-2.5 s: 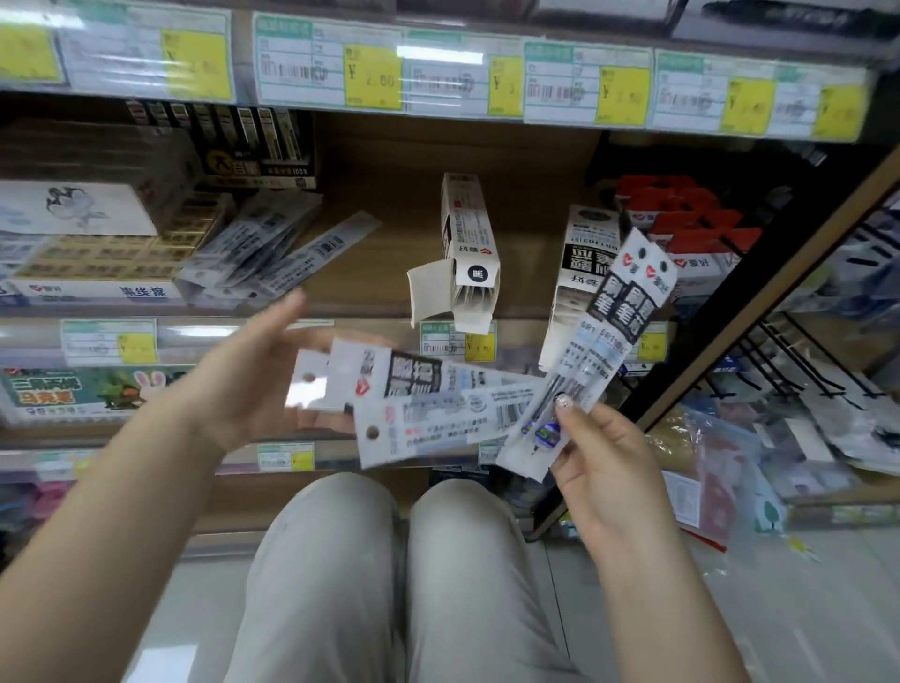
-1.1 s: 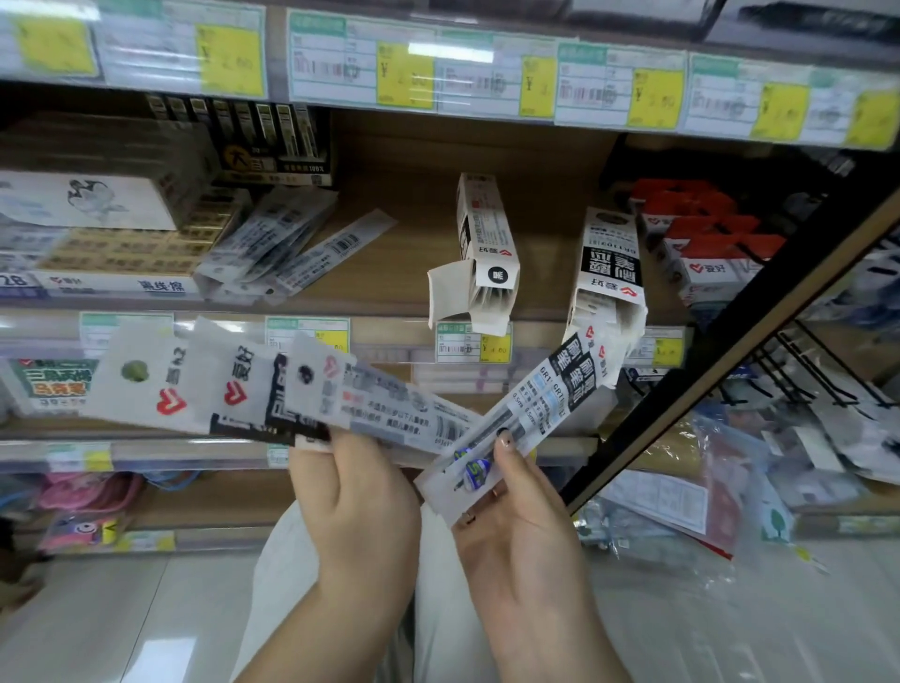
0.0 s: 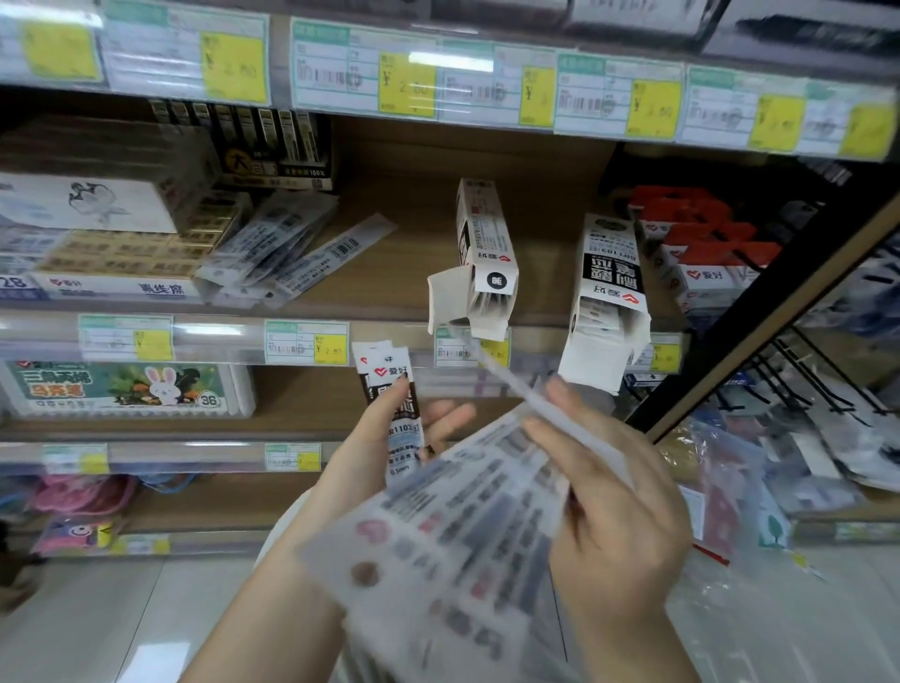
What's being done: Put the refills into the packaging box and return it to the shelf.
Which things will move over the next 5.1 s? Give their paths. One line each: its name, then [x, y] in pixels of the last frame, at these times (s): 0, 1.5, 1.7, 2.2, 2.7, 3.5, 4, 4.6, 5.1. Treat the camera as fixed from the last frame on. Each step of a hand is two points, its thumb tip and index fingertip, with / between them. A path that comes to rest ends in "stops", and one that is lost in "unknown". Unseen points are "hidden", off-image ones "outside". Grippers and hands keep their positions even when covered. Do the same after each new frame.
bunch of pen refill packets: [457, 514] [446, 420] [451, 423] [470, 424] [478, 415] [451, 362] [474, 359] [772, 420] [872, 470]
open white refill box with black label: [609, 286] [609, 286] [609, 286] [609, 286] [609, 286] [609, 286] [609, 286] [609, 286] [629, 278]
left hand: [409, 376]/[456, 400] [424, 382]/[450, 371] [428, 382]/[455, 377] [443, 369]/[506, 390] [484, 422]/[512, 405] [455, 368]/[481, 356] [491, 382]/[499, 370] [659, 410]/[630, 424] [578, 265]/[571, 295]
right hand: [511, 436]/[525, 393] [462, 482]/[439, 468] [461, 481]/[439, 459] [469, 482]/[453, 465] [479, 478]/[457, 461] [447, 425]/[426, 422] [466, 432]/[459, 430] [756, 392]/[678, 365] [811, 424]/[822, 402]

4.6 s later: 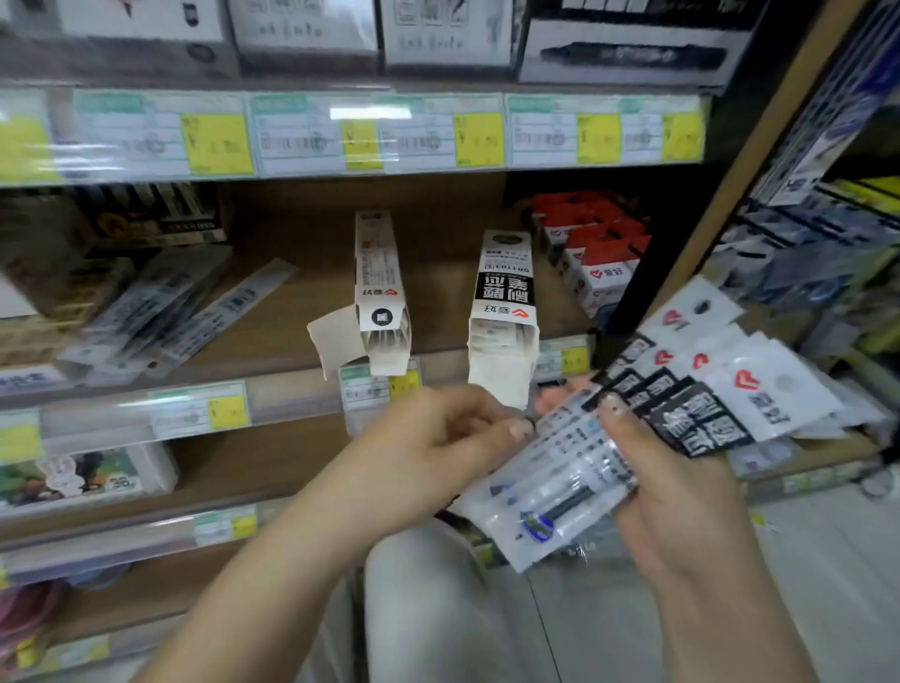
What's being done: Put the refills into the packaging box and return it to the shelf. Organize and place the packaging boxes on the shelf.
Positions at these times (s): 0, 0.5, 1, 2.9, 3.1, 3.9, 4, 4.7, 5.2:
bunch of pen refill packets: [640, 423] [744, 450] [667, 442] hidden [591, 402] [461, 444] [442, 459] [461, 500] hidden
open white refill box with black label: [503, 299] [509, 297] [432, 533] [422, 546] [426, 552] [437, 542] [432, 538] [435, 537] [426, 532]
left hand: [538, 429]/[522, 444] [456, 292]/[449, 324] [397, 402]/[372, 439] [437, 543]/[445, 538] [447, 544]/[452, 536] [445, 527]/[450, 517] [442, 524]/[443, 523] [446, 523]/[447, 516] [432, 508]/[442, 506]
right hand: [602, 405]/[565, 375] [689, 413]/[693, 392] [637, 412]/[648, 409] unknown

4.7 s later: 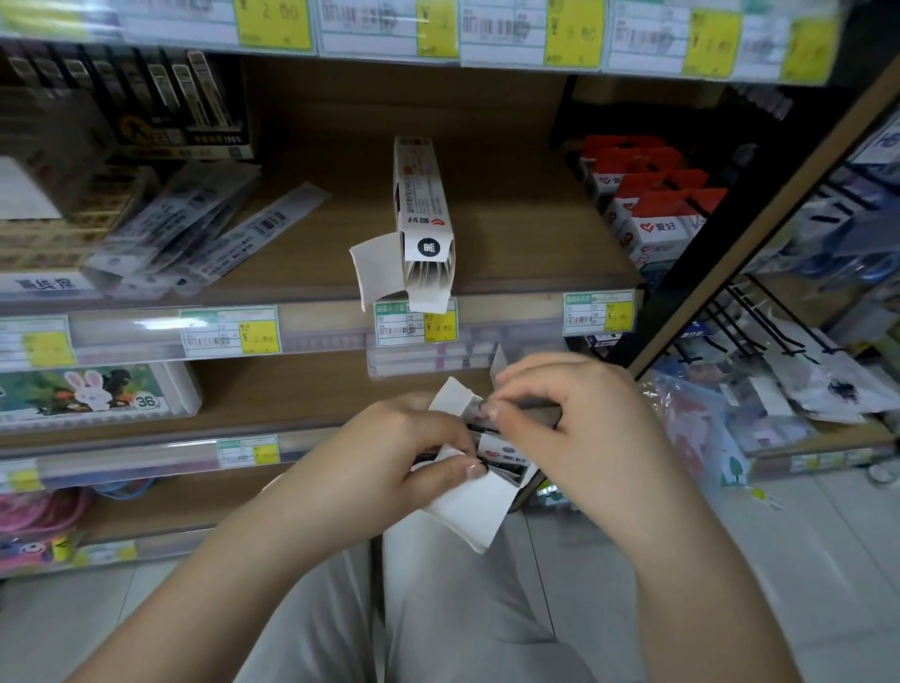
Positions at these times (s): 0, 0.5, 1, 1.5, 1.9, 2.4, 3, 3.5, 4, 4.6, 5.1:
open white refill box with black label: [478, 476] [470, 467] [724, 291] [537, 234] [528, 230] [515, 189] stops
bunch of pen refill packets: [174, 218] [174, 218] [174, 218] [174, 218] [174, 218] [186, 199] [219, 201] [219, 197] [229, 206] [262, 224] [260, 208]
left hand: [487, 464]/[483, 459] [473, 449]/[477, 449] [700, 330]/[665, 246] [516, 364]/[528, 302] [251, 259]/[246, 210] [266, 246]/[243, 209] [230, 229]/[219, 189] [254, 219]/[208, 184] [236, 212]/[222, 153] [294, 237]/[279, 179] [242, 206]/[292, 156]
right hand: [483, 396]/[479, 412] [459, 430]/[462, 419] [797, 350]/[773, 208] [575, 291]/[561, 264] [581, 271]/[551, 245] [521, 240]/[503, 205] [492, 225]/[486, 187] [499, 223]/[480, 191] [512, 224]/[492, 194] [542, 229]/[512, 197] [527, 239]/[494, 207]

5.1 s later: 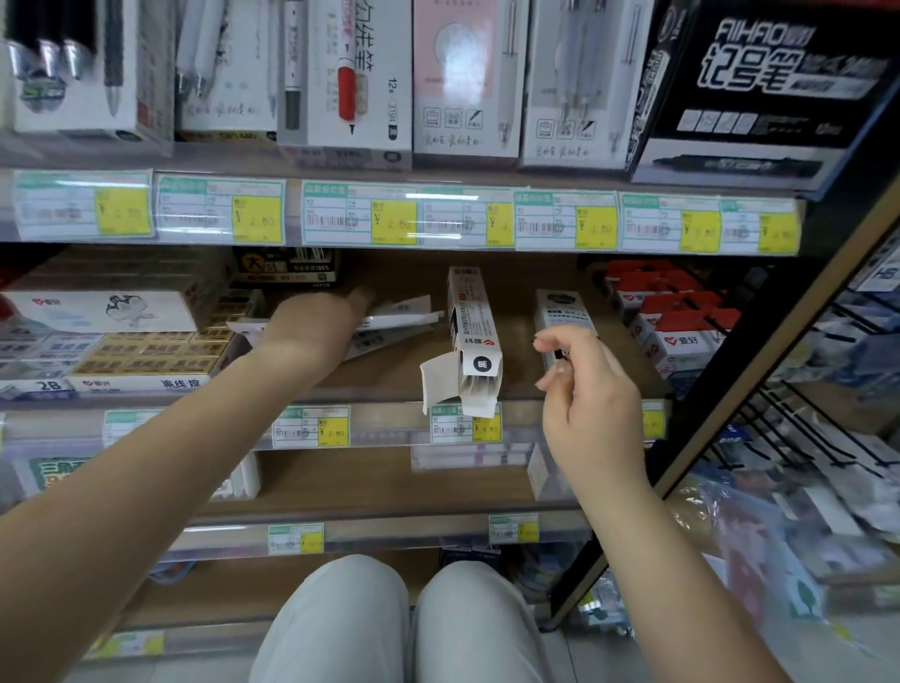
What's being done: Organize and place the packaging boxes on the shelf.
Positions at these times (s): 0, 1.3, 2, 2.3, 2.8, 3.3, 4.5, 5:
bunch of pen refill packets: [345, 324] [508, 474] [481, 462] [486, 453] [465, 448] [462, 445] [466, 438] [682, 415]
left hand: [331, 322]/[372, 284] [446, 455]/[446, 392] [417, 436]/[429, 455] [401, 430]/[401, 448] [432, 441]/[461, 433] [465, 439]/[459, 421] [470, 430]/[447, 424] [571, 385]/[555, 353]
right hand: [566, 362]/[538, 334] [466, 517]/[463, 501] [477, 491]/[464, 451] [495, 479]/[484, 445] [487, 465]/[457, 420] [468, 472]/[466, 410] [480, 473]/[455, 471] [615, 436]/[618, 432]

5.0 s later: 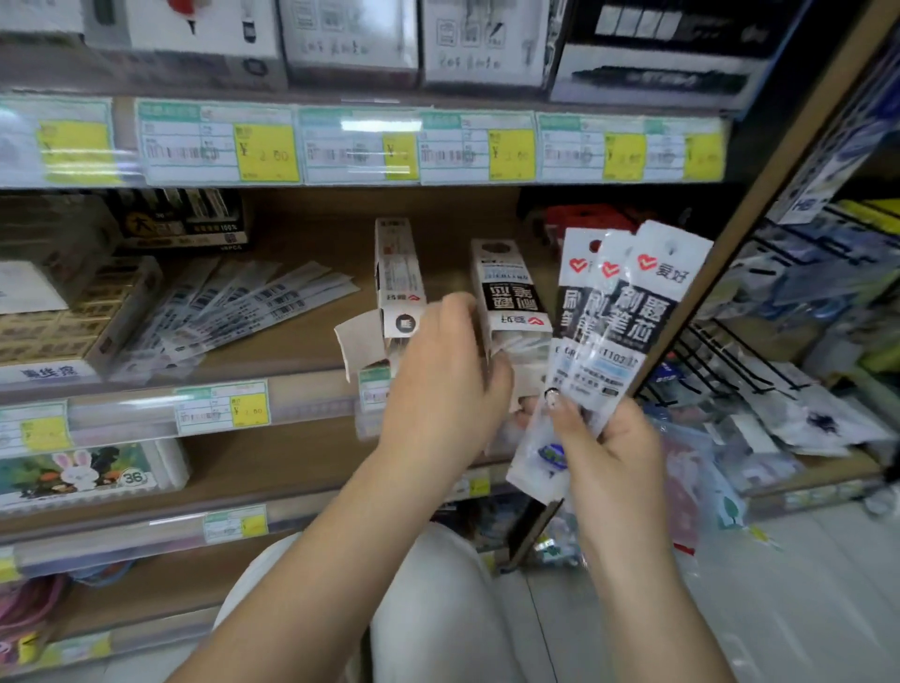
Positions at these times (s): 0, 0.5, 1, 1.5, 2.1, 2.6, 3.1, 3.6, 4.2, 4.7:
open white refill box with black label: [510, 303] [510, 311] [429, 499] [430, 561] [442, 573] [452, 579] [450, 584] [446, 575] [446, 563] [463, 550]
bunch of pen refill packets: [605, 359] [676, 369] [616, 380] [527, 414] [518, 425] [622, 424] [562, 419] [487, 501] [475, 519] hidden
left hand: [501, 338]/[482, 305] [455, 313]/[453, 330] [354, 490]/[314, 499] [404, 496]/[403, 471] [425, 525]/[438, 526] [483, 610]/[452, 589] [482, 583]/[466, 559] [483, 572]/[468, 558] [489, 569]/[481, 536] [519, 562]/[498, 522]
right hand: [547, 387]/[547, 383] [607, 394]/[605, 382] [564, 412]/[558, 386] [469, 459]/[462, 465] [467, 475]/[452, 459] [535, 434]/[527, 406] [482, 470]/[474, 447] [448, 502]/[451, 491] [453, 499]/[460, 508] [491, 480]/[504, 493]

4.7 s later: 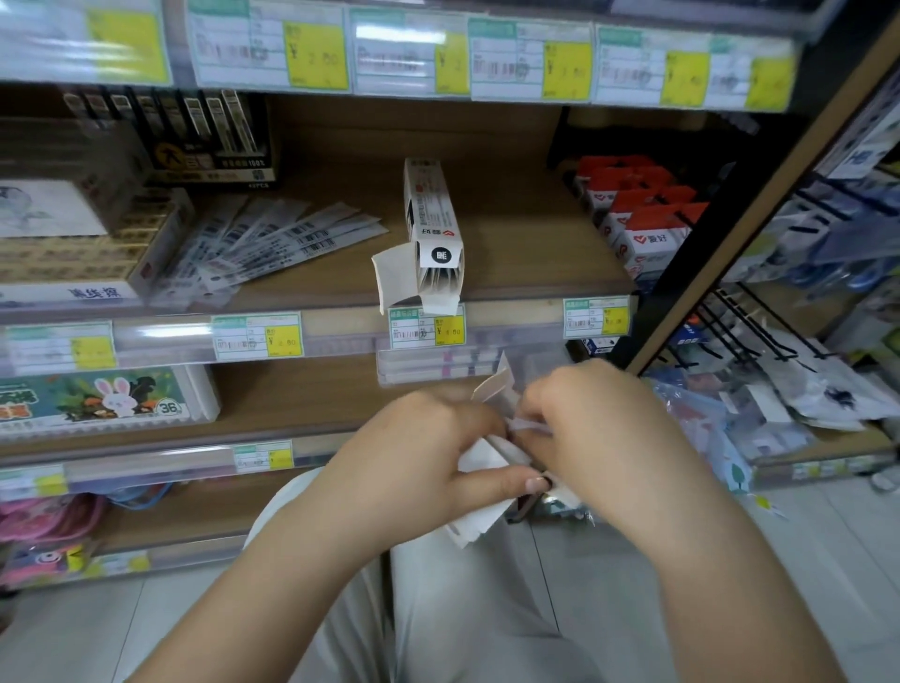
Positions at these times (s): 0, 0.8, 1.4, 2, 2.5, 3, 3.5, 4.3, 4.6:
open white refill box with black label: [492, 472] [514, 239] stops
bunch of pen refill packets: [291, 244] [291, 244] [300, 236] [296, 197] [343, 267] [410, 362] [427, 357] [421, 366] [415, 376]
left hand: [551, 478]/[527, 449] [375, 293]/[368, 278] [293, 255]/[289, 231] [238, 215]/[259, 191] unknown
right hand: [520, 412]/[532, 424] [556, 273]/[554, 273] [509, 253]/[534, 236] [484, 270]/[497, 241] [313, 351]/[332, 207] [412, 404]/[399, 398] [397, 422]/[390, 401] [403, 436]/[389, 391] [472, 382]/[443, 389]

